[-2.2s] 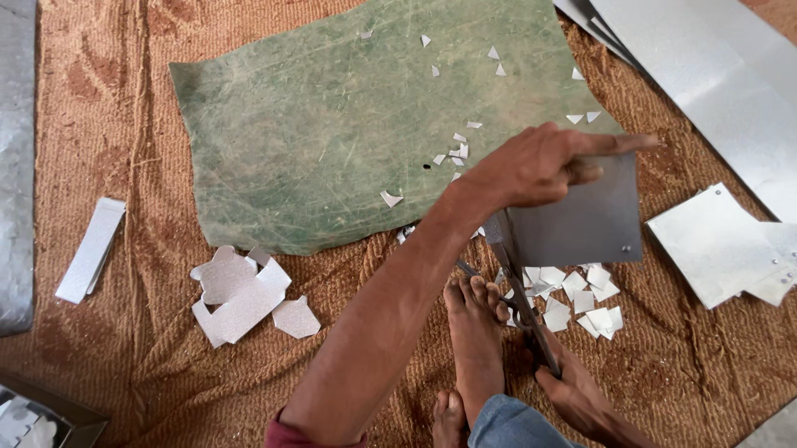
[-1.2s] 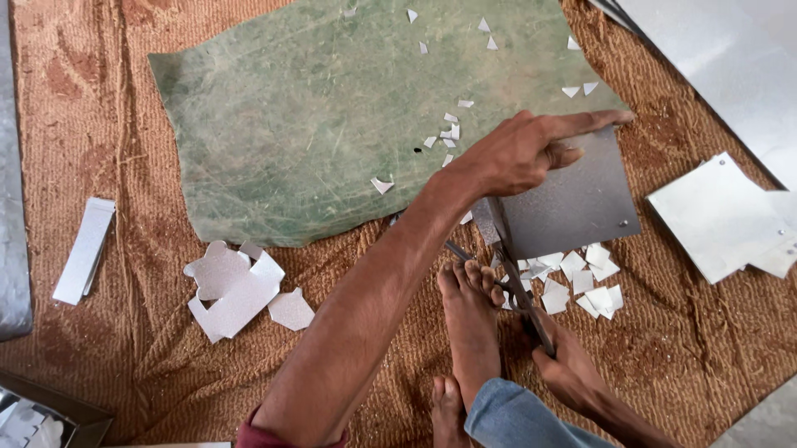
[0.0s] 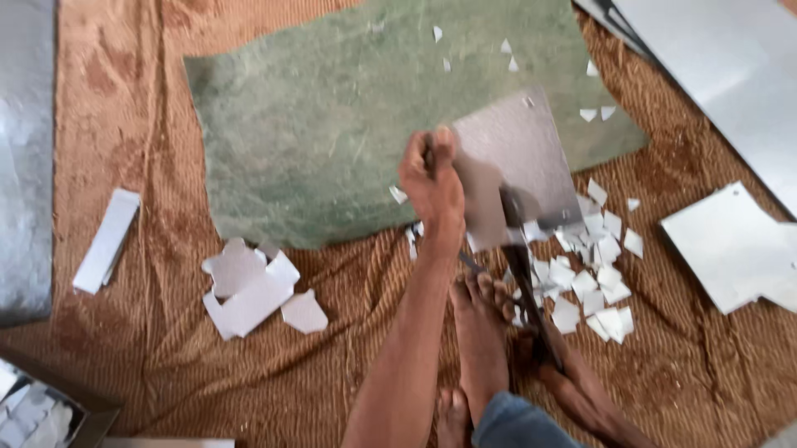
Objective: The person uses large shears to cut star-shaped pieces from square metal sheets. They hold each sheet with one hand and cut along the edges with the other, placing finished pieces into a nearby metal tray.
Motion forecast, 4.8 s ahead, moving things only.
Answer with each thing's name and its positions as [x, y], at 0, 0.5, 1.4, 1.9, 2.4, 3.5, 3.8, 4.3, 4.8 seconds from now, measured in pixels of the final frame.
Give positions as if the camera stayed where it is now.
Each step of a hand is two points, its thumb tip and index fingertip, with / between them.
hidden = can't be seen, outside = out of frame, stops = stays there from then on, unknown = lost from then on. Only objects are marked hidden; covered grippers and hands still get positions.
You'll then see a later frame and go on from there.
small square metal sheet: [513, 168] [516, 180] [515, 184] [478, 222] [504, 214] [489, 255] [490, 251] [494, 269] [489, 266]
large dark metal shears: [523, 276] [524, 277] [521, 273] [529, 287] [533, 279] [545, 313] [541, 308] [549, 307] [544, 296]
left hand: [445, 132]/[447, 160] [459, 148]/[460, 164] [478, 182]/[531, 103] [477, 236]/[392, 204] [493, 212]/[486, 129] [502, 301]/[423, 296] [495, 279]/[413, 284] [490, 294]/[407, 280] [482, 296]/[404, 270]
right hand: [546, 368]/[527, 331] [548, 384]/[527, 333] [542, 355]/[533, 350] [533, 347]/[536, 346] [558, 379]/[551, 324] [549, 352]/[540, 351] [546, 349]/[531, 341] [564, 387]/[550, 328] [561, 388]/[553, 335]

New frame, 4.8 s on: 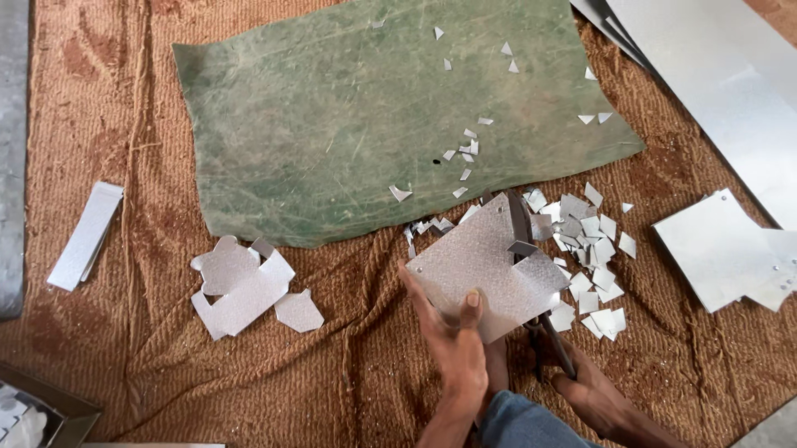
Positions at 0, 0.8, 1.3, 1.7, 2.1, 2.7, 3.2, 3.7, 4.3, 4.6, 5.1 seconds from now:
small square metal sheet: [486, 266] [471, 231] [473, 207] [470, 250] [465, 262] [471, 265] [491, 275] [506, 297] [506, 299] [467, 275] [455, 280]
large dark metal shears: [536, 296] [528, 287] [521, 286] [523, 292] [522, 291] [518, 289] [524, 280] [527, 282] [525, 279] [522, 282] [515, 289]
left hand: [478, 296]/[400, 269] [449, 237]/[422, 158] [453, 210]/[468, 133] [466, 265]/[400, 211] [450, 272]/[412, 200] [457, 274]/[406, 209] [478, 286]/[452, 271] [500, 316]/[459, 305] [498, 311]/[469, 304] [445, 283]/[427, 259] [436, 285]/[405, 237]
right hand: [552, 387]/[543, 335] [541, 373]/[531, 355] [534, 360]/[527, 361] [529, 355]/[527, 356] [547, 388]/[540, 334] [531, 370]/[520, 357] [534, 368]/[531, 335] [547, 385]/[541, 347] [533, 373]/[532, 355] [534, 363]/[528, 357] [533, 379]/[525, 334]

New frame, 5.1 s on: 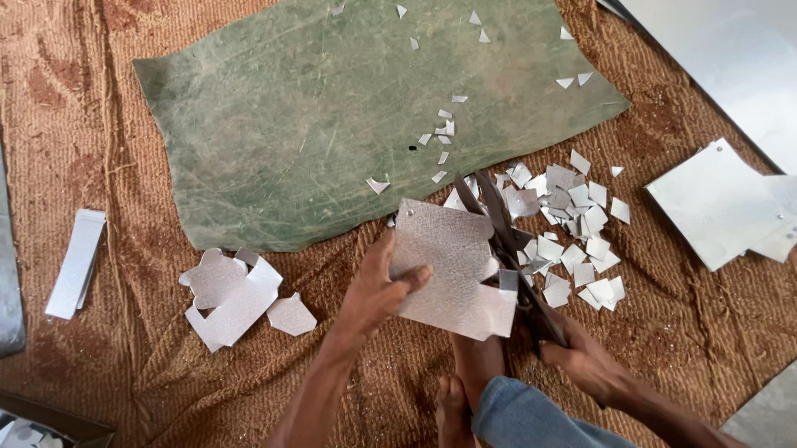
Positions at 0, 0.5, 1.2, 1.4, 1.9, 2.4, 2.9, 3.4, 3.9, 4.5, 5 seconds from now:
small square metal sheet: [448, 265] [429, 225] [430, 215] [434, 221] [452, 236] [453, 244] [460, 253] [462, 267] [430, 226] [432, 223] [437, 227]
left hand: [428, 273]/[394, 228] [416, 221]/[410, 163] [427, 200]/[446, 143] [432, 210]/[456, 152] [443, 236]/[433, 182] [439, 235]/[437, 179] [448, 254]/[439, 200] [449, 265]/[436, 209] [432, 218]/[456, 170] [431, 270]/[414, 264] [430, 269]/[415, 261]
right hand: [540, 354]/[530, 310] [542, 359]/[528, 317] [536, 344]/[525, 318] [542, 357]/[527, 295] [541, 344]/[522, 322] [551, 356]/[545, 305] [538, 328]/[523, 321] [546, 350]/[531, 304] [539, 333]/[522, 320] [536, 325]/[529, 309] [538, 348]/[535, 319]

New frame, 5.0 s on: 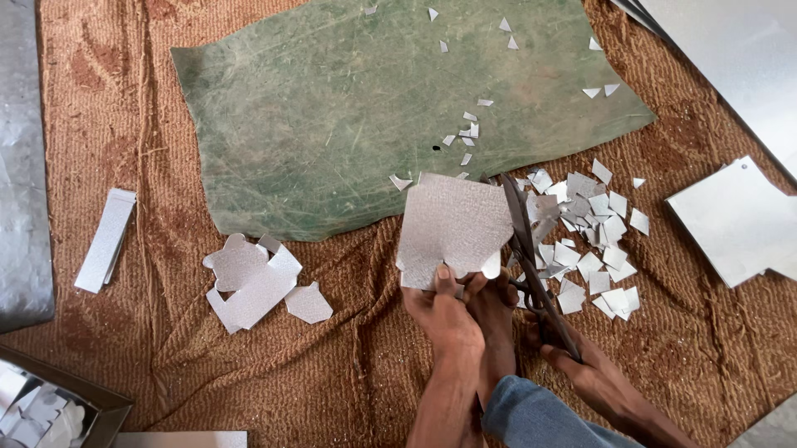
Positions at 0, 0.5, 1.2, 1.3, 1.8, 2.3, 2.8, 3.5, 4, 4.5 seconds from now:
small square metal sheet: [453, 228] [462, 174] [468, 170] [456, 207] [471, 200] [468, 198] [486, 235] [477, 244] [474, 234] [463, 196]
large dark metal shears: [527, 266] [525, 264] [527, 261] [527, 260] [533, 261] [527, 257] [544, 272] [535, 269] [534, 268] [527, 263]
left hand: [444, 268]/[429, 260] [424, 203]/[394, 167] [429, 195]/[415, 181] [433, 245]/[428, 237] [439, 232]/[427, 211] [440, 236]/[425, 217] [493, 278]/[479, 266] [476, 285]/[474, 277] [462, 274]/[459, 271] [424, 206]/[408, 187]
right hand: [546, 355]/[544, 326] [543, 339]/[533, 337] [544, 333]/[537, 337] [543, 333]/[536, 333] [570, 366]/[557, 307] [547, 345]/[534, 329] [546, 339]/[540, 336] [560, 364]/[548, 310] [552, 355]/[536, 328] [540, 334]/[532, 331]

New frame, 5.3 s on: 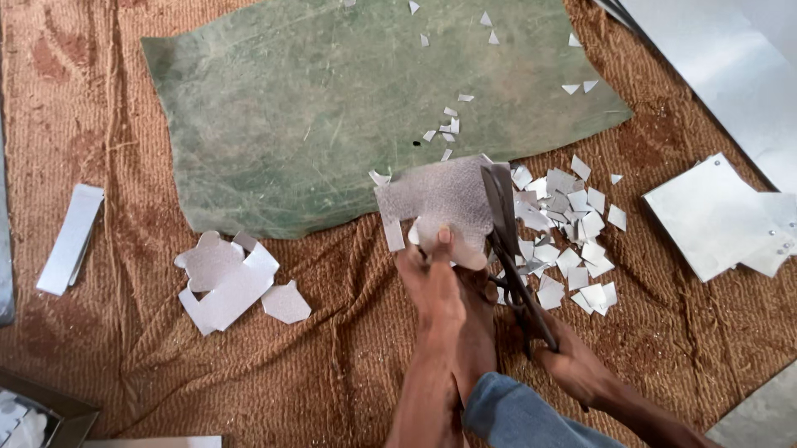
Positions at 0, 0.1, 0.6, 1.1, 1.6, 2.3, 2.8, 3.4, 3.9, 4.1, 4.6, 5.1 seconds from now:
small square metal sheet: [446, 205] [455, 196] [468, 173] [468, 191] [472, 191] [487, 227] [478, 230] [498, 236] [498, 240] [496, 240] [487, 227] [484, 252]
left hand: [449, 231]/[440, 228] [447, 222]/[439, 214] [454, 199]/[434, 178] [451, 210]/[430, 196] [470, 205]/[441, 54] [492, 223]/[450, 181] [493, 247]/[519, 153] [485, 223]/[473, 233] [483, 227]/[475, 255] [481, 227]/[471, 256] [470, 224]/[467, 218] [468, 253]/[453, 251]
right hand: [536, 357]/[514, 310] [527, 344]/[512, 326] [518, 337]/[518, 316] [517, 326]/[509, 326] [532, 344]/[510, 325] [519, 336]/[509, 324] [538, 365]/[525, 309] [536, 350]/[528, 307] [531, 342]/[517, 331] [528, 333]/[512, 327] [533, 352]/[520, 296] [544, 359]/[526, 311]

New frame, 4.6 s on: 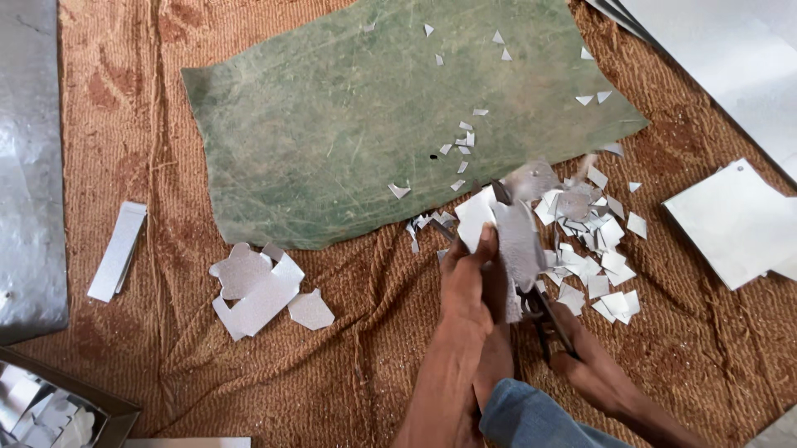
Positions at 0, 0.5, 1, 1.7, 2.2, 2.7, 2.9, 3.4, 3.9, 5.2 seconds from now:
small square metal sheet: [504, 236] [502, 262] [498, 264] [463, 247] [464, 223] [461, 228] [462, 228] [466, 240] [467, 246] [442, 337]
large dark metal shears: [530, 281] [539, 275] [529, 274] [524, 265] [526, 269] [520, 269] [517, 266] [521, 270] [525, 270] [534, 258]
left hand: [487, 234]/[484, 228] [486, 263]/[471, 261] [483, 258]/[474, 250] [449, 239]/[426, 227] [476, 215]/[475, 167] [471, 220]/[475, 164] [477, 220]/[480, 155] [483, 231]/[476, 144] [489, 238]/[480, 145] [430, 315]/[430, 295]
right hand: [555, 364]/[540, 306] [567, 370]/[547, 322] [536, 328]/[537, 340] [537, 332]/[530, 316] [576, 383]/[557, 324] [552, 358]/[545, 316] [548, 349]/[537, 323] [552, 356]/[537, 316] [547, 359]/[539, 318] [462, 305]/[458, 282]

